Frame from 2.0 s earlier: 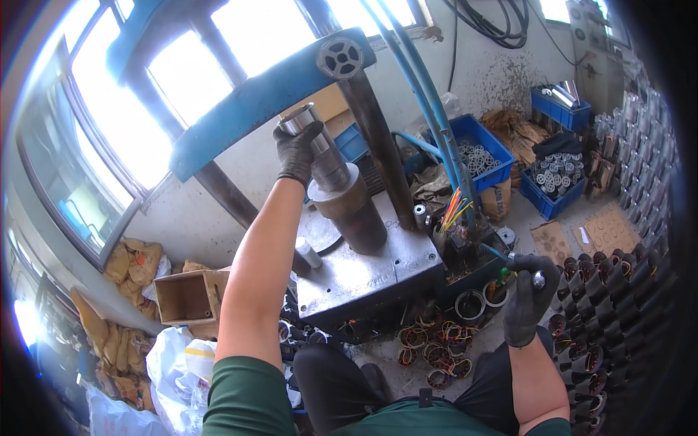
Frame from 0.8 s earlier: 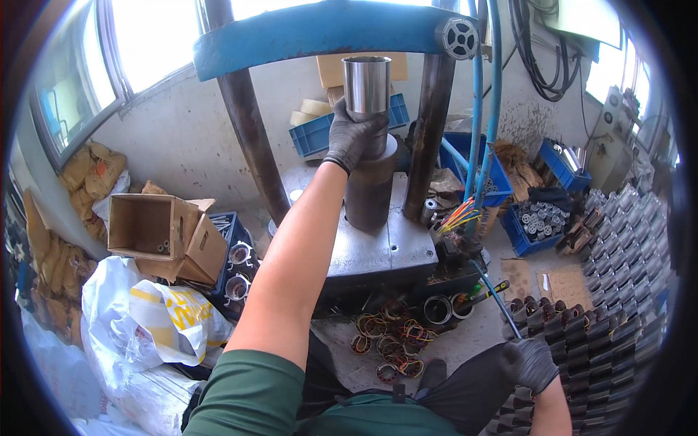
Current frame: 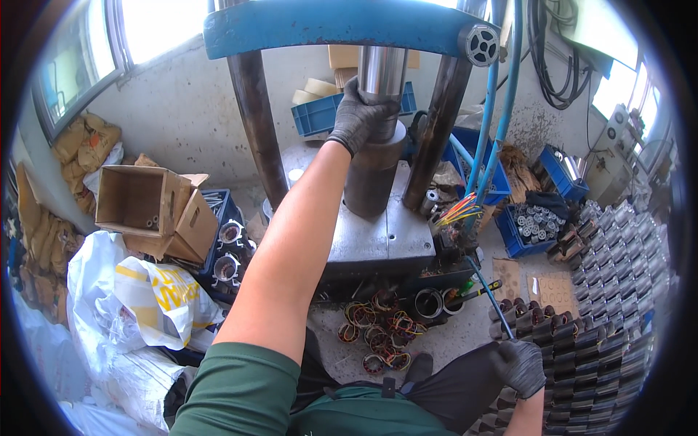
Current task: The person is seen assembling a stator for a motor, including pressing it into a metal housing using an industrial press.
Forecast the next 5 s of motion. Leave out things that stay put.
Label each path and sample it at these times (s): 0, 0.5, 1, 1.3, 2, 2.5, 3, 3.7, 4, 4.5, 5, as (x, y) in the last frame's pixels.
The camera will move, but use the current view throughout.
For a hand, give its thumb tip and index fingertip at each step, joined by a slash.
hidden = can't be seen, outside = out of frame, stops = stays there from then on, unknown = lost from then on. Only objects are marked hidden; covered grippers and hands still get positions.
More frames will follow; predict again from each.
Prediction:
shiny steel motor housing: (382, 74) (382, 79) (383, 76) (382, 75) (380, 83) (378, 89) stops
blue press lever with ball knob: (492, 299) (493, 295) (503, 247) (488, 295) (490, 297) (494, 291) (493, 292) (493, 290) (493, 290) (493, 288) (507, 243)
left hand: (402, 108)/(365, 79) (402, 110)/(366, 83) (403, 110)/(363, 71) (402, 109)/(363, 71) (397, 99)/(365, 76) (396, 99)/(369, 86) (395, 100)/(368, 90) (396, 101)/(368, 91) (396, 101)/(369, 92) (396, 102)/(368, 93) (395, 103)/(368, 84)
right hand: (493, 355)/(502, 355) (503, 342)/(506, 337) (550, 214)/(550, 206) (497, 351)/(502, 344) (493, 351)/(502, 350) (506, 339)/(509, 335) (506, 344)/(505, 334) (510, 341)/(508, 330) (510, 342)/(506, 329) (518, 329)/(513, 317) (556, 190)/(555, 183)

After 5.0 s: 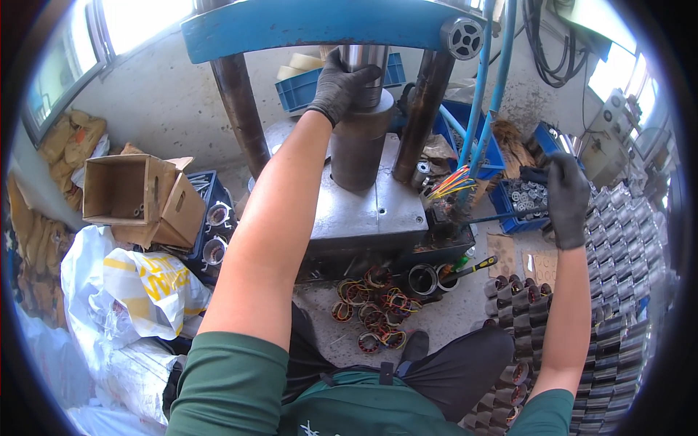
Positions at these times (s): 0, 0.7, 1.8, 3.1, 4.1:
shiny steel motor housing: (363, 62) (331, 146) (317, 163) (286, 152) (400, 224)
dark steel pressing sleeve: (366, 97) (361, 188) (346, 193) (358, 165) (364, 79)
blue press lever with ball knob: (505, 216) (505, 214) (513, 266) stops
left hand: (381, 72)/(353, 54) (346, 162)/(341, 136) (340, 173)/(322, 154) (283, 157)/(293, 145) (400, 245)/(401, 193)
right hand: (554, 164)/(553, 156) (534, 162)/(544, 151) (326, 215)/(344, 156) (344, 195)/(368, 133) (413, 223)/(407, 210)

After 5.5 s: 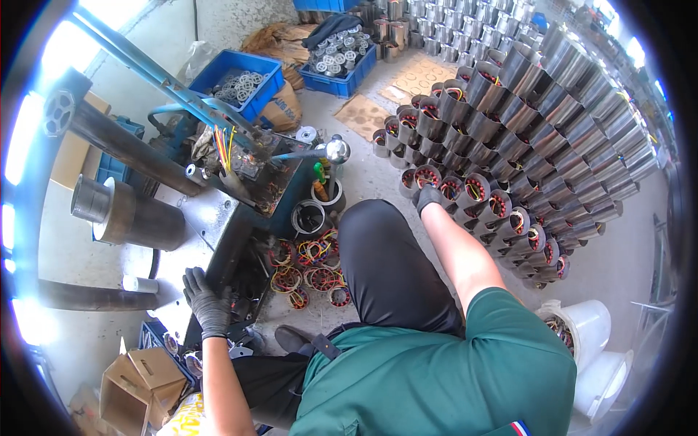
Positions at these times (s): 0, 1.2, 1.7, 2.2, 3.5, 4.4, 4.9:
copper-wound stator with lead wires: hidden hidden (284, 276) (277, 277) (261, 237) (237, 230) (217, 256)
left hand: (224, 291)/(194, 267) (297, 292)/(290, 285) (305, 260)/(293, 251) (255, 266)/(262, 261) (270, 273)/(271, 266) (265, 265)/(226, 246) (242, 269)/(189, 254)
right hand: (426, 185)/(422, 186) (243, 241)/(241, 230) (235, 235)/(233, 222) (235, 241)/(236, 231) (248, 239)/(243, 237) (233, 229)/(240, 216) (211, 235)/(215, 232)

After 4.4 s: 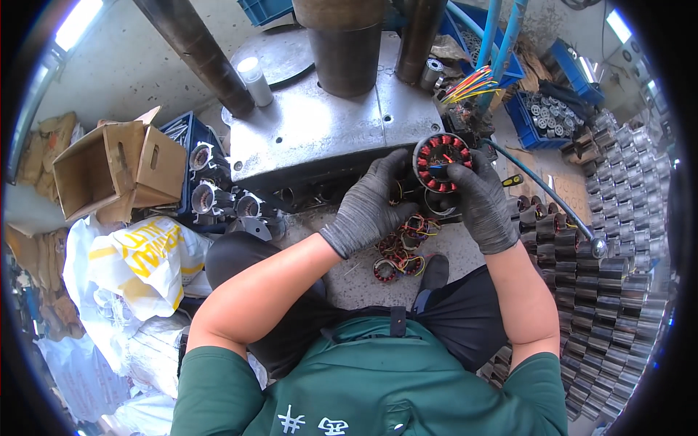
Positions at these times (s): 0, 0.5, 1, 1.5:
copper-wound stator with lead wires: (443, 163) (414, 164) (411, 157) (406, 158)
left hand: (413, 208)/(398, 154) (411, 196)/(389, 127) (403, 194)/(384, 120) (407, 187)/(386, 132)
right hand: (455, 165)/(447, 153) (454, 153)/(430, 143) (438, 165)/(425, 136) (429, 175)/(424, 131)

